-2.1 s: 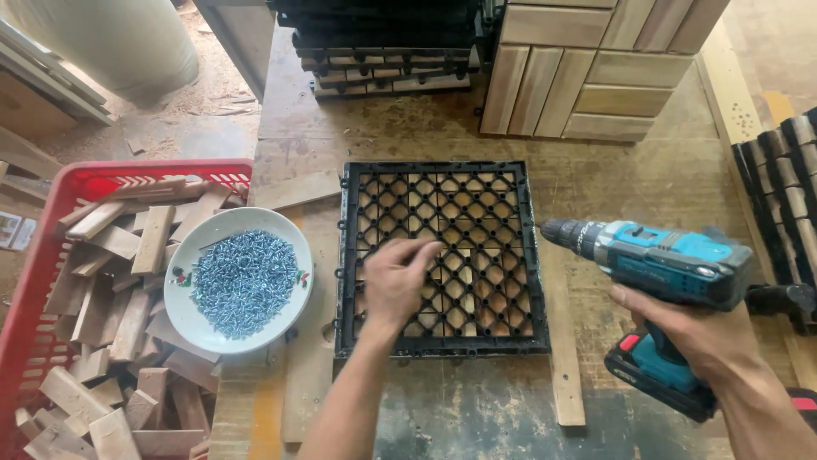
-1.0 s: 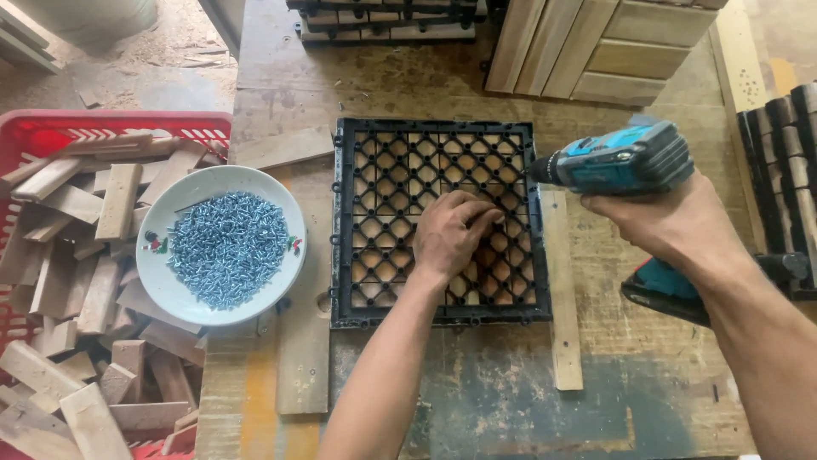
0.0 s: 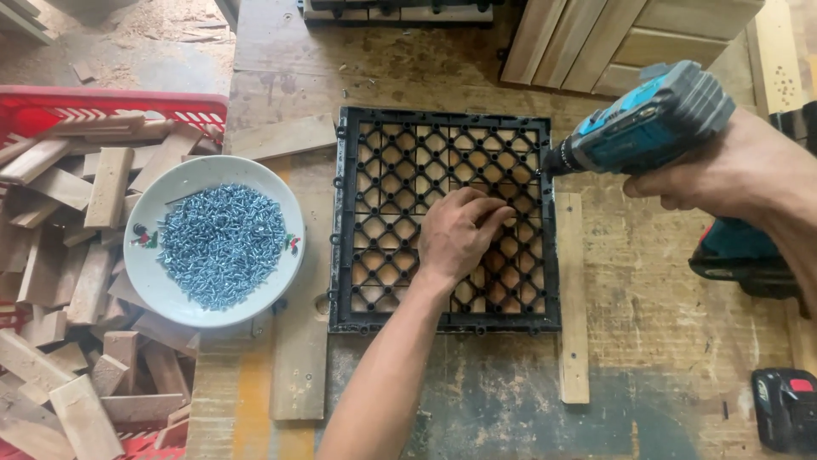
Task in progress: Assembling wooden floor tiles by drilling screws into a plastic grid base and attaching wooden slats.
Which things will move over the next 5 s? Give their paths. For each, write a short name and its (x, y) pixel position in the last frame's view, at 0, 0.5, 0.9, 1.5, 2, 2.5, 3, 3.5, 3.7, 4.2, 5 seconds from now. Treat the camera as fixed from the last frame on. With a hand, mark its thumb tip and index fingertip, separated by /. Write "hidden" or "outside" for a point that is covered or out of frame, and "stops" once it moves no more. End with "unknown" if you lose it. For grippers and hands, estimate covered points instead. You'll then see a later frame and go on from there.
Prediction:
teal cordless drill: (645, 128) (636, 101) (631, 105) (653, 203) (635, 161) (638, 153) (718, 256) (735, 267) (745, 254) (715, 209) (685, 206)
small silver screw: hidden hidden hidden hidden hidden hidden (539, 178) (558, 204) (555, 201) (552, 201) (543, 204)
left hand: (511, 210)/(503, 205) (512, 209)/(504, 205) (512, 214)/(504, 207) (511, 215)/(504, 210) (511, 220)/(504, 215) (513, 223)/(503, 218) (520, 169)/(524, 179) (549, 191)/(555, 204) (544, 193)/(556, 200) (534, 227)/(498, 178) (549, 204)/(528, 187)
right hand: (623, 190)/(629, 148) (627, 170)/(618, 138) (624, 169)/(614, 126) (614, 235)/(664, 174) (619, 191)/(638, 172) (630, 198)/(644, 173) (639, 270)/(647, 270) (688, 289)/(698, 234) (694, 297)/(715, 227) (659, 252)/(689, 271) (637, 250)/(663, 264)

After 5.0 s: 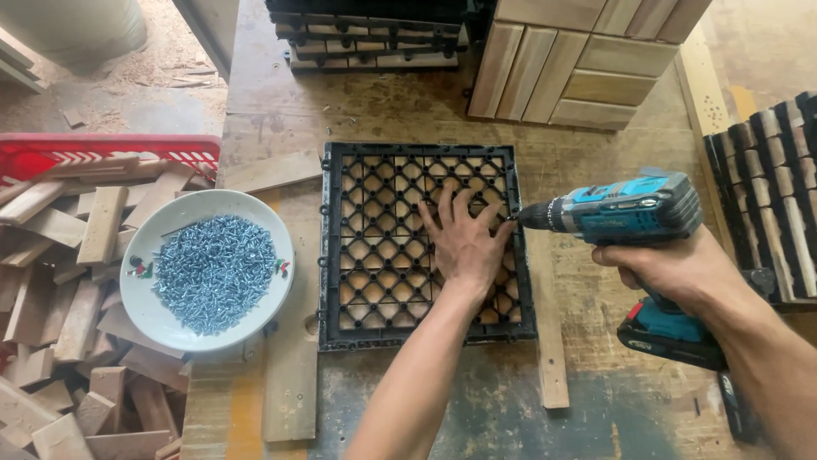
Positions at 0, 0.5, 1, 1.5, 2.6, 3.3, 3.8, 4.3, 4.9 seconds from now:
teal cordless drill: (628, 215) (588, 179) (575, 190) (577, 190) (616, 326) (649, 314) (628, 238) (581, 204) (606, 235)
small silver screw: hidden hidden hidden hidden (457, 259) (501, 265) (516, 254) hidden hidden
left hand: (518, 221)/(499, 207) (527, 242)/(501, 207) (524, 243)/(492, 204) (247, 267)/(224, 260) (444, 251)/(455, 249) (482, 247)/(494, 281) (524, 302)/(470, 231) (523, 303)/(470, 233) (318, 252)/(291, 235)
right hand: (594, 256)/(616, 266) (594, 229)/(588, 206) (580, 234)/(587, 205) (582, 244)/(597, 207) (565, 351)/(578, 348) (623, 349)/(628, 290) (615, 289)/(625, 285) (593, 263)/(589, 242) (607, 283)/(598, 255)

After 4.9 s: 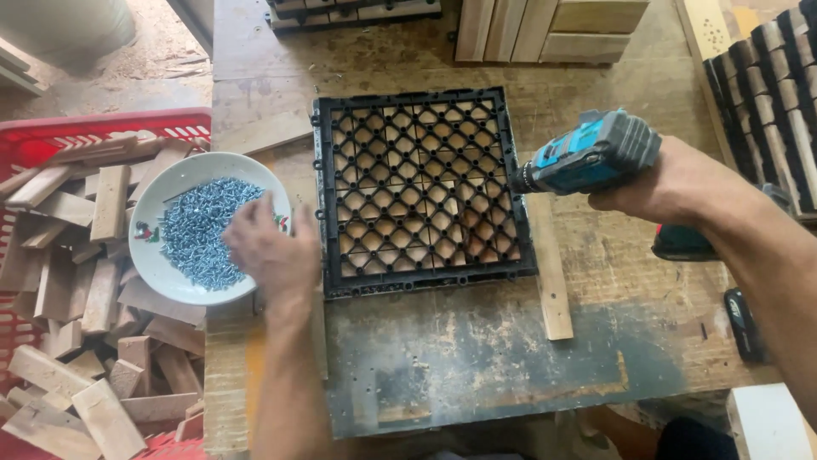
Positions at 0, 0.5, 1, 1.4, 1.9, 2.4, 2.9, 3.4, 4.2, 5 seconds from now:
teal cordless drill: (594, 156) (666, 185) (649, 264) (662, 295) (668, 243) (618, 207) (598, 207) (603, 218) (653, 287) (651, 257)
small silver screw: hidden hidden (487, 207) (511, 219) (526, 237) hidden hidden hidden hidden hidden
left hand: (312, 206)/(284, 192) (242, 218)/(240, 221) (474, 196)/(483, 207) (502, 205)/(508, 218) (516, 267)/(471, 201) (517, 266)/(473, 202) (514, 268)/(476, 211) (247, 238)/(240, 235) (473, 241)/(477, 240) (477, 245)/(485, 251)
right hand: (596, 203)/(588, 179) (622, 227)/(629, 209) (599, 286)/(618, 252) (630, 319)/(636, 251) (645, 289)/(678, 218) (614, 258)/(609, 234) (609, 257)/(610, 238) (619, 267)/(609, 234) (618, 321)/(628, 277) (624, 306)/(631, 249)

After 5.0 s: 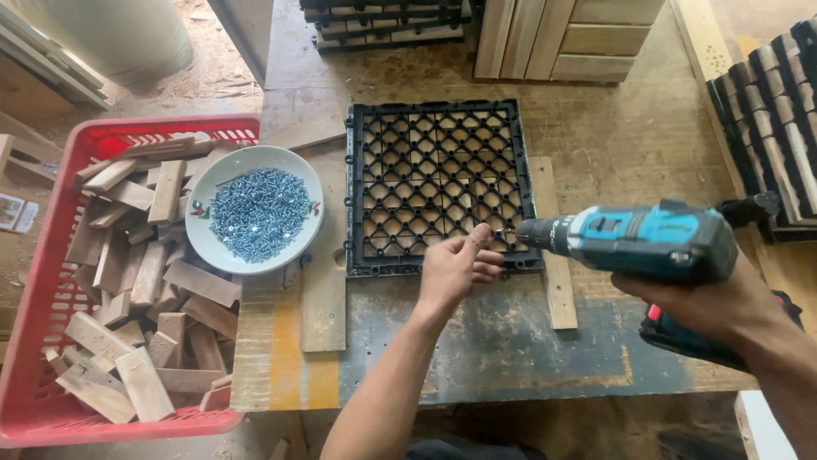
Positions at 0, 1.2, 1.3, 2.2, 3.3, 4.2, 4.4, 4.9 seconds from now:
teal cordless drill: (645, 243) (566, 198) (556, 214) (608, 247) (592, 278) (558, 229) (534, 223) (513, 220)
small silver screw: hidden hidden hidden hidden (456, 236) (450, 252) hidden hidden
left hand: (487, 232)/(495, 242) (312, 201)/(286, 191) (296, 214)/(266, 206) (326, 212)/(319, 209) (438, 224)/(455, 232) (459, 263)/(430, 227) stops
right hand: (620, 287)/(627, 237) (572, 240)/(576, 230) (577, 239)/(577, 228) (579, 284)/(596, 241) (560, 299)/(542, 234) (551, 270)/(546, 237) (539, 263)/(536, 237) (522, 259)/(523, 233)

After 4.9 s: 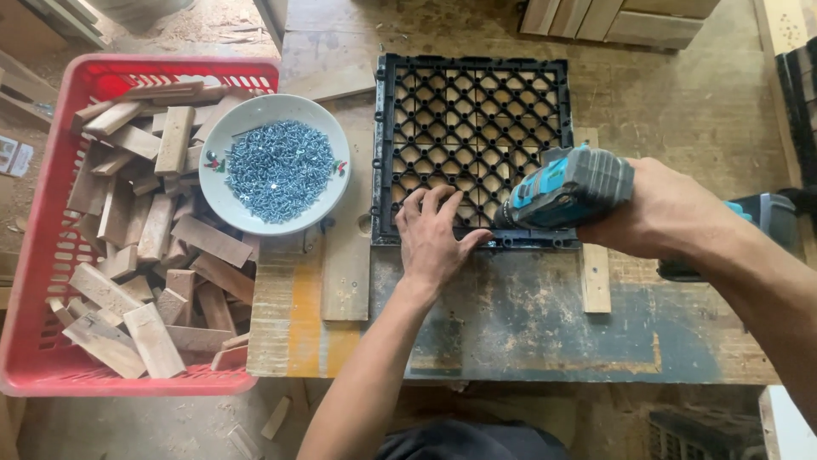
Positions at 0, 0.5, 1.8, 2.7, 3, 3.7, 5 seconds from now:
teal cordless drill: (568, 190) (576, 189) (605, 246) (637, 256) (609, 199) (545, 182) (549, 239)
small silver screw: hidden hidden (453, 201) (463, 224) (466, 218) hidden hidden
left hand: (491, 236)/(460, 195) (298, 189)/(286, 187) (431, 191)/(446, 197) (448, 214)/(469, 219) (435, 205)/(429, 194) (303, 187)/(294, 184) (398, 218)/(411, 220)
right hand: (576, 234)/(576, 206) (588, 235)/(582, 203) (579, 268)/(584, 208) (615, 277)/(591, 214) (592, 249)/(599, 180) (554, 222)/(550, 185) (534, 273)/(513, 203)

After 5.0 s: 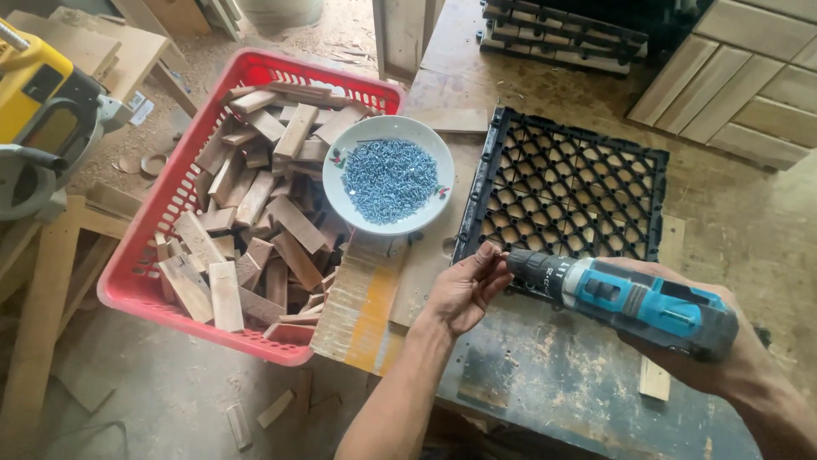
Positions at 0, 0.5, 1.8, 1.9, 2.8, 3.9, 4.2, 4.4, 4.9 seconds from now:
teal cordless drill: (638, 304) (604, 242) (592, 243) (627, 249) (616, 283) (552, 159) (542, 190) (585, 214) (637, 257)
left hand: (488, 248)/(496, 253) (472, 264)/(465, 232) (367, 193)/(370, 181) (391, 197)/(390, 186) (479, 231)/(489, 228) (402, 196)/(397, 196) (395, 176)/(389, 172) (446, 193)/(452, 198) (496, 201)/(501, 211)
right hand: (615, 331)/(608, 262) (590, 287)/(597, 222) (590, 288)/(582, 241) (599, 289)/(611, 227) (595, 305)/(590, 245) (555, 212)/(555, 191) (558, 220)/(554, 200) (573, 250)/(578, 209) (606, 281)/(624, 229)

